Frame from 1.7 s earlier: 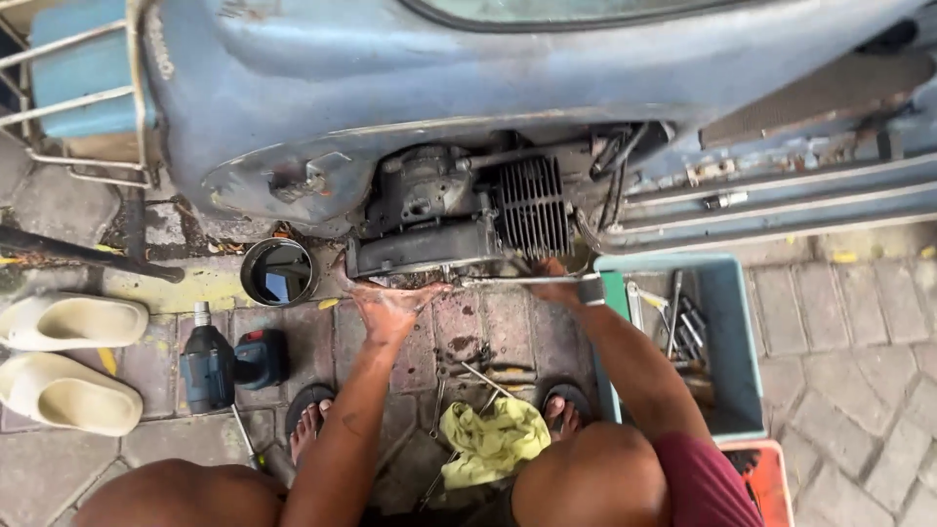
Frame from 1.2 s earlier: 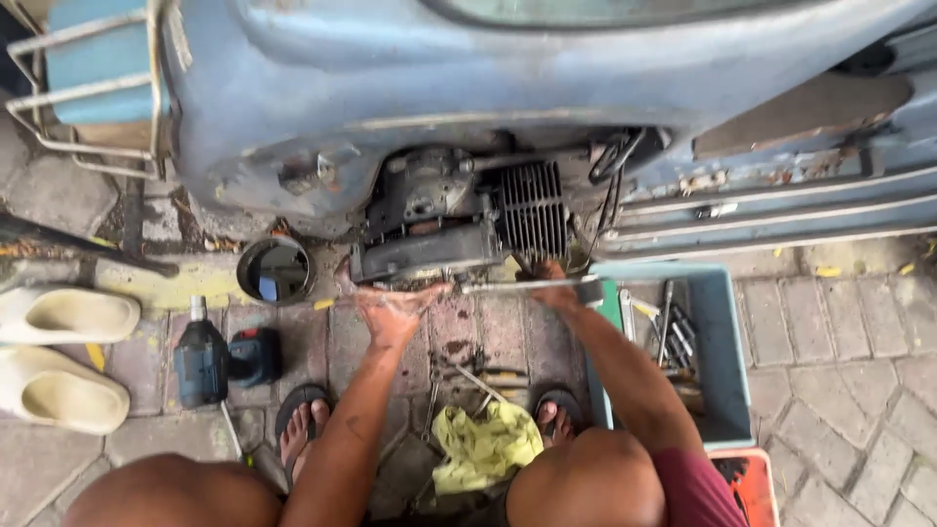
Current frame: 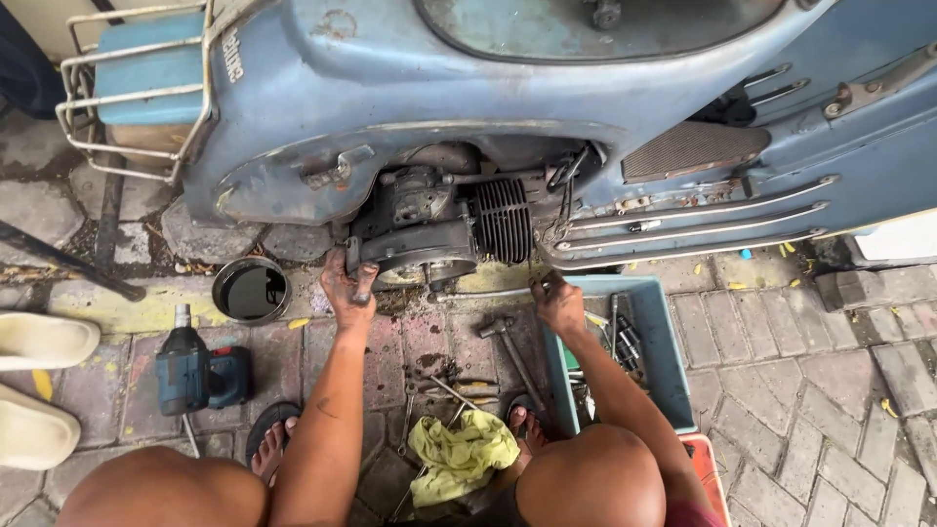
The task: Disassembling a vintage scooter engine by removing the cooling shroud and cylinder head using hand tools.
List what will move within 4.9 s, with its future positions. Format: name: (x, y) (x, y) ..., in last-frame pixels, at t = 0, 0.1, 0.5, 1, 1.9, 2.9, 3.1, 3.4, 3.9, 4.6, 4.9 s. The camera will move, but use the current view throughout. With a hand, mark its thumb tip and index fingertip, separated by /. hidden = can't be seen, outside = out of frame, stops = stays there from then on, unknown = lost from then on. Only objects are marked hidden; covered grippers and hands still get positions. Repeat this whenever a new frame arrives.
dark engine case half with kick-start lever: (416, 249) (418, 250) (416, 251) (415, 249) (416, 278) (386, 355) (389, 358) (371, 365) (402, 382) stops
left hand: (374, 268)/(362, 259) (379, 272)/(369, 259) (374, 268)/(363, 256) (371, 258)/(363, 258) (369, 294)/(357, 279) (327, 332)/(330, 340) (333, 347)/(342, 359) (307, 351)/(317, 350) (378, 367)/(334, 390) (404, 389)/(355, 399) (406, 392)/(354, 403)
right hand: (533, 288)/(539, 289) (535, 283)/(540, 282) (533, 287)/(536, 286) (532, 284)/(538, 284) (531, 311)/(540, 316) (503, 391)/(511, 386) (497, 409)/(502, 395) (489, 408)/(502, 415) (502, 405)/(506, 399) (401, 266)/(417, 262) (396, 272)/(408, 261)

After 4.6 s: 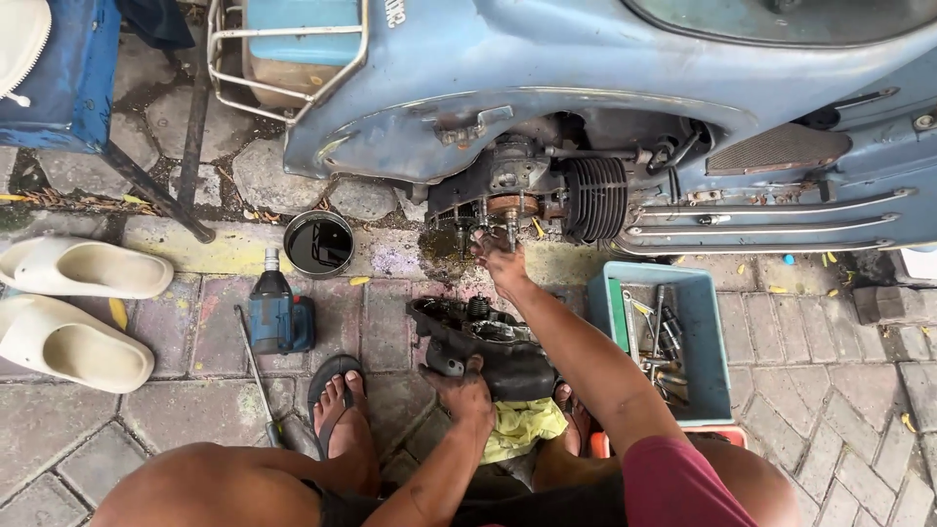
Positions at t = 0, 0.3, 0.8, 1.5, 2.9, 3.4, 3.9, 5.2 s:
dark engine case half with kick-start lever: (483, 348) (484, 347) (491, 348) (495, 343) (476, 328) (485, 286) (483, 315) (391, 248)
left hand: (480, 354)/(428, 359) (483, 357)/(427, 362) (487, 351)/(432, 360) (470, 320)/(429, 312) (424, 319)/(435, 326) (425, 368)/(407, 340) (389, 304)/(385, 307) (282, 243)/(284, 241)
right hand: (478, 235)/(489, 234) (471, 240)/(482, 231) (535, 295)/(544, 274) (677, 437)/(690, 441) (527, 390)/(516, 339) (535, 289)/(526, 275) (515, 312)/(526, 307) (417, 265)/(432, 263)

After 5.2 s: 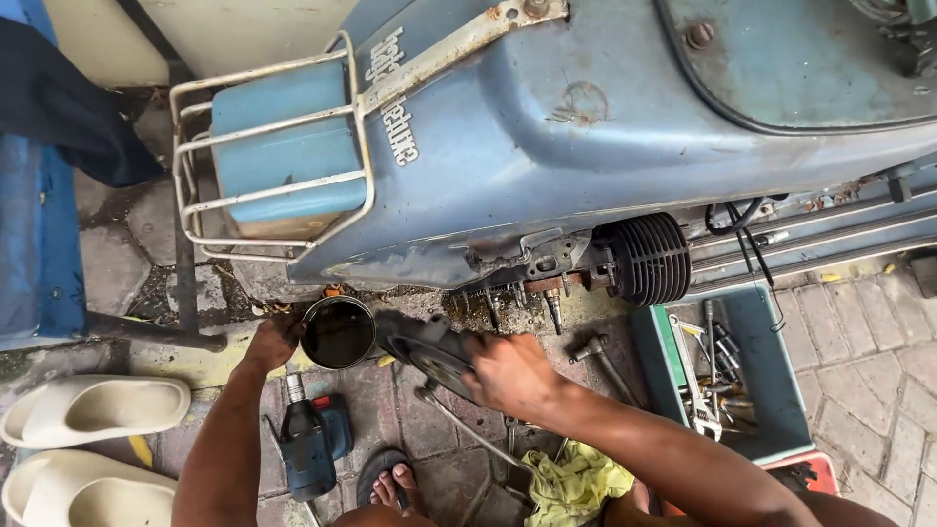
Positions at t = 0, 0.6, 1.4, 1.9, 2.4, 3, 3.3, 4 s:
dark engine case half with kick-start lever: (433, 356) (381, 321) (359, 328) (318, 315) (324, 307) (354, 305) (367, 311) (363, 304)
round metal oil pot: (337, 332) (273, 345) (268, 369) stops
left hand: (303, 328)/(305, 325) (240, 358)/(232, 365) (190, 368)/(184, 365) (313, 355)/(297, 321) (309, 320)/(292, 306) (316, 323)/(297, 308) (346, 338)/(344, 319) (552, 344)/(547, 343)
right hand: (466, 374)/(480, 363) (405, 338)/(414, 329) (406, 319)/(393, 311) (359, 337)/(361, 316) (375, 338)/(367, 309) (563, 362)/(551, 349) (646, 300)/(718, 261) (635, 302)/(689, 255)

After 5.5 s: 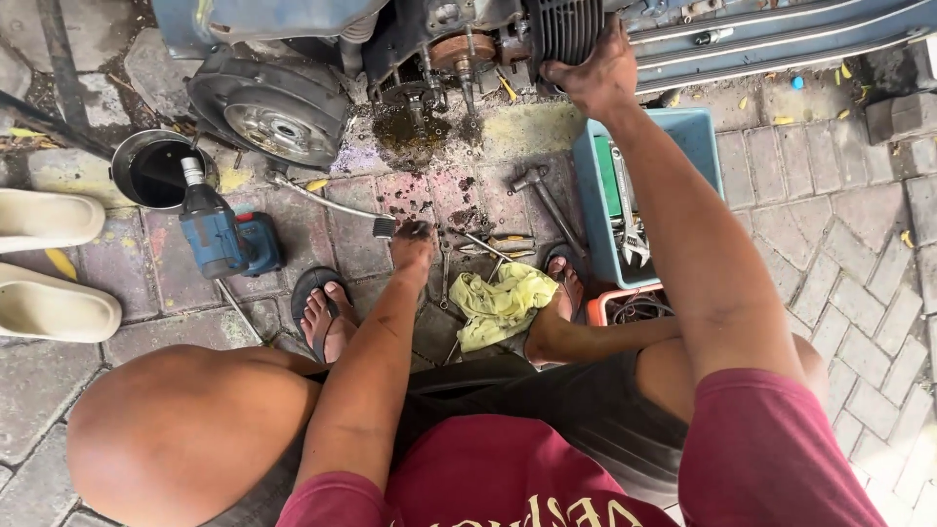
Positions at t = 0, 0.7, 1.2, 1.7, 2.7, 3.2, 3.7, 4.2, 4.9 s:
ball-peen hammer: (548, 202) (548, 202) (548, 202) (548, 202) (541, 196) (545, 183) (523, 137) (508, 113) (515, 110)
left hand: (429, 242)/(430, 228) (400, 247)/(399, 256) (399, 189)/(401, 189) (401, 98)/(401, 87) (534, 11)/(520, 3) (536, 9)/(525, 7) (529, 9)/outside (536, 8)/outside (543, 7)/(519, 3)
right hand: (542, 65)/(610, 16) (539, 65)/(603, 9) (546, 69)/(599, 10) (617, 77)/(630, 60) (540, 222)/(553, 212) (545, 205)/(554, 196) (511, 170)/(525, 151) (510, 141)/(519, 125) (513, 127)/(522, 114)

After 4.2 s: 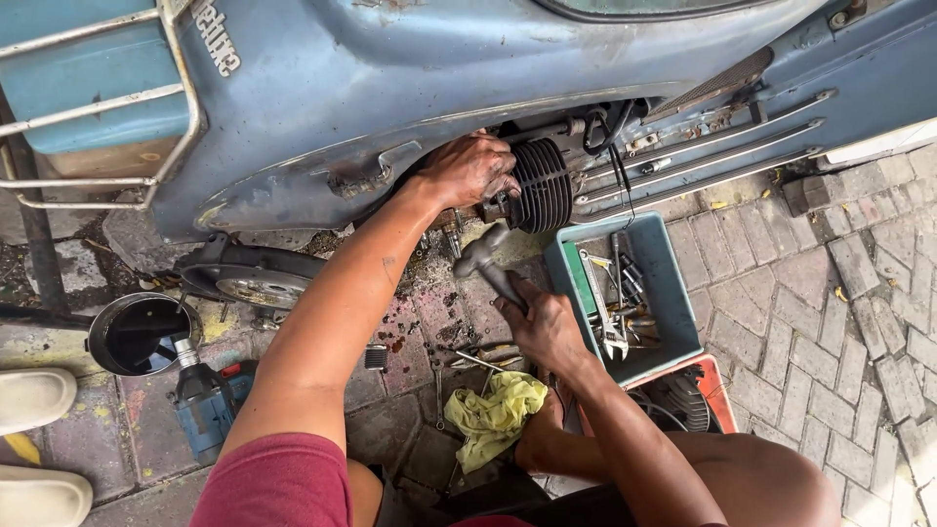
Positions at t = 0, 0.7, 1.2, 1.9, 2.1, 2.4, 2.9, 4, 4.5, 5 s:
ball-peen hammer: (495, 274) (501, 271) (503, 296) (509, 282) (508, 275) (519, 269) (521, 269) (515, 296) (478, 305) (498, 291)
left hand: (508, 181)/(506, 166) (516, 184)/(494, 180) (510, 183)/(500, 177) (511, 181)/(498, 176) (513, 181)/(502, 175) (520, 185)/(503, 176) (515, 178)/(497, 173) (520, 184)/(491, 180) (510, 184)/(506, 173) (512, 183)/(495, 183)
right hand: (501, 306)/(507, 286) (503, 294)/(509, 278) (509, 326)/(511, 312) (511, 301)/(516, 290) (507, 303)/(514, 288) (506, 308)/(514, 290) (514, 301)/(522, 288) (496, 325)/(507, 321) (495, 327)/(500, 320) (507, 307)/(511, 310)

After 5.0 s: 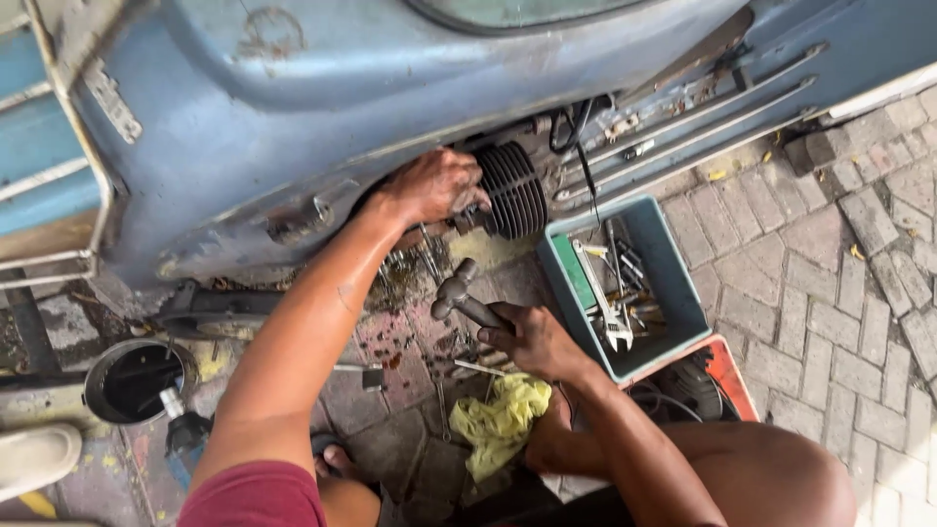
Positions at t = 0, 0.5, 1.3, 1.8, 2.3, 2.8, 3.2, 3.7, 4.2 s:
ball-peen hammer: (474, 307) (476, 304) (507, 321) (691, 280) (719, 208) (610, 162) (624, 156) (602, 169) (633, 159)
left hand: (478, 192)/(460, 194) (482, 192)/(470, 188) (482, 192)/(459, 193) (483, 192)/(456, 188) (481, 193)/(458, 198) (471, 196)/(443, 200) (488, 192)/(466, 199) (472, 197)/(476, 188) (474, 197)/(483, 202)
right hand: (485, 323)/(490, 326) (494, 334)/(500, 324) (505, 346)/(516, 342) (724, 247)/(708, 256) (791, 185)/(792, 188) (657, 123)/(640, 125) (677, 119)/(660, 121) (667, 122)/(650, 120) (682, 120)/(672, 119)

